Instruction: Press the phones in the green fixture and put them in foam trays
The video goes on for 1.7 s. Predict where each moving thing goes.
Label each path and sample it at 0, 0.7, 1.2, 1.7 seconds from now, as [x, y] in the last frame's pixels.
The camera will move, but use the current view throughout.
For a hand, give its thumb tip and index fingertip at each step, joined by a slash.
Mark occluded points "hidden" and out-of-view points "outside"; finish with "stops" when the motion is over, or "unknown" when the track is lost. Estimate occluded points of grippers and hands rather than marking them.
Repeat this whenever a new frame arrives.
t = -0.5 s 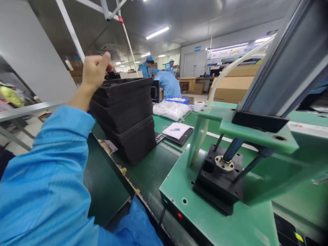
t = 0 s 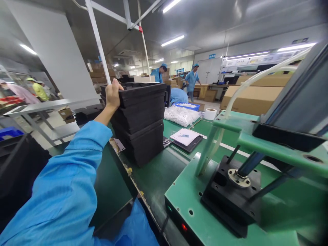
left hand: [113, 78]/[122, 91] [213, 222]/[224, 208] [207, 225]/[216, 212] [211, 232]/[224, 216]

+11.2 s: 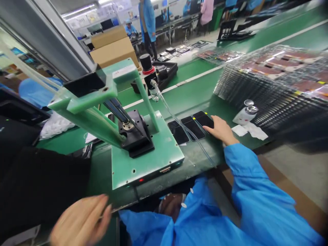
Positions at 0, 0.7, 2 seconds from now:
right hand: [204, 126]/[210, 117] [191, 127]/[196, 118] unknown

